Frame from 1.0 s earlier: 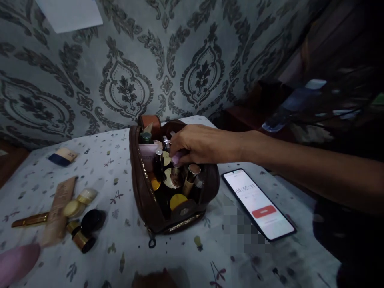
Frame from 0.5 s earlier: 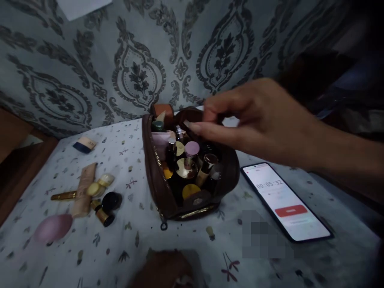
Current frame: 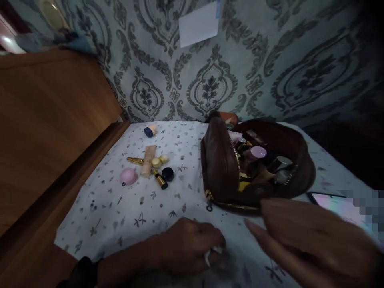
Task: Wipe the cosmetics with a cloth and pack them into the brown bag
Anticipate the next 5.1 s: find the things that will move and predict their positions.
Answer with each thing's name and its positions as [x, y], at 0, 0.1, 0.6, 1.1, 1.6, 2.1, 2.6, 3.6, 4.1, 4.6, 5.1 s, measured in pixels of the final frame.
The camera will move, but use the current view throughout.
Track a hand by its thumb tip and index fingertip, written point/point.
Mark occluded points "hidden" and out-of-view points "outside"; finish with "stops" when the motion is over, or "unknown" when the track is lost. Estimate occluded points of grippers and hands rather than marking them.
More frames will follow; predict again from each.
gold and black cosmetic bottle: [160, 178] [160, 178] [160, 182] [162, 181] [159, 188] [157, 191] [156, 181] [160, 194] [158, 190] [164, 191] [163, 185]
white wiping cloth: [212, 254] [200, 240] [150, 181] [151, 188] [148, 186] [153, 189] [159, 193] hidden hidden [153, 194] [158, 193]
left hand: [221, 251]/[222, 251] [203, 236]/[206, 237] [150, 178]/[154, 174] [153, 184]/[157, 180] [150, 182]/[153, 176] unknown

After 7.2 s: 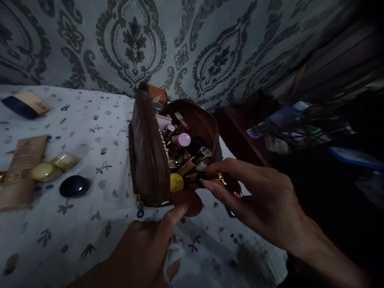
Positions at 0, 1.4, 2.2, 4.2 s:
gold and black cosmetic bottle: [207, 178] [193, 179] [198, 180] [176, 195]
white wiping cloth: [173, 258] [170, 252] [170, 245] hidden
left hand: [166, 249]/[186, 207] [172, 230]/[190, 203] [171, 234]/[180, 194] [164, 220]/[173, 202]
right hand: [207, 181]/[204, 177] [200, 183]/[190, 174] [213, 183]/[202, 181] [185, 195]/[175, 181]

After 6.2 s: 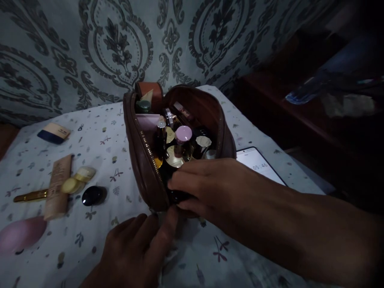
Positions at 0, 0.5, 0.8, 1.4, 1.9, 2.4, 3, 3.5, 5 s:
shiny gold tube: [31, 196] [31, 196] [31, 196] [31, 196] [23, 203] [46, 191] [58, 255] [79, 260] [80, 249]
white wiping cloth: [170, 258] [87, 249] [41, 244] outside hidden hidden hidden outside [30, 284]
left hand: [160, 236]/[175, 212] [163, 240]/[177, 212] [156, 266]/[165, 228] outside/[2, 199] outside/[3, 200] [28, 200]/[39, 190] outside/[28, 270] outside/[56, 273] [54, 275]/[54, 239]

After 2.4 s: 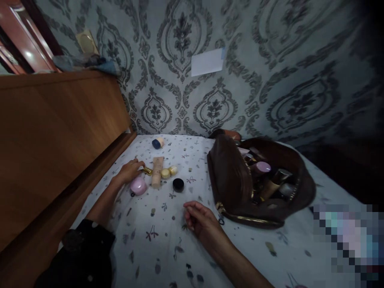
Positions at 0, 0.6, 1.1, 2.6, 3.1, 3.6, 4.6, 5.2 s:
shiny gold tube: [147, 170] [182, 199] [185, 210] [184, 206] [183, 208] [183, 212] [180, 214] [189, 225]
white wiping cloth: hidden hidden [166, 215] [163, 206] [164, 204] [162, 209] [160, 205] [178, 222]
left hand: [142, 171]/[146, 168] [173, 203]/[173, 196] [177, 213]/[176, 208] [177, 208]/[173, 192] [176, 206]/[175, 202] [174, 208]/[176, 207] [157, 187]/[167, 186] [181, 212]/[184, 210]
right hand: [188, 205]/[186, 206] [195, 204]/[187, 206] [199, 211]/[195, 213] [197, 211]/[194, 207] [196, 211]/[193, 209] [196, 209]/[192, 221] [187, 217]/[184, 227] [182, 228]/[186, 229]

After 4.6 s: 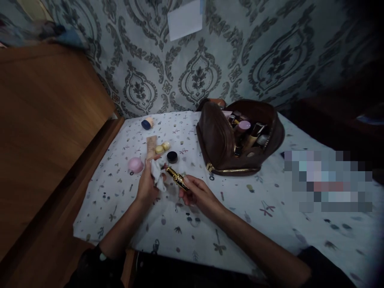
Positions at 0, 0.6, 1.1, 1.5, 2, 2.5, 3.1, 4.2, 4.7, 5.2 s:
shiny gold tube: [177, 178] [186, 186] [178, 179] [181, 175] [180, 185] [216, 184] [346, 122] [336, 105] [350, 83] [270, 126]
white wiping cloth: [158, 174] [175, 184] [177, 192] [177, 185] [169, 193] [196, 191] [252, 178] [249, 182] [250, 183] [242, 193]
left hand: [152, 158]/[161, 158] [176, 174]/[180, 174] [178, 177]/[185, 174] [180, 179]/[181, 185] [179, 172]/[179, 181] [212, 169]/[206, 178] [257, 172]/[248, 154] [259, 182]/[256, 173] [258, 182]/[257, 174] [243, 187]/[247, 175]
right hand: [182, 177]/[181, 187] [179, 187]/[183, 188] [180, 182]/[179, 192] [183, 180]/[183, 179] [188, 181]/[184, 179] [226, 184]/[219, 174] [334, 127]/[323, 121] [333, 104]/[315, 104] [345, 81]/[313, 102] [262, 132]/[255, 122]

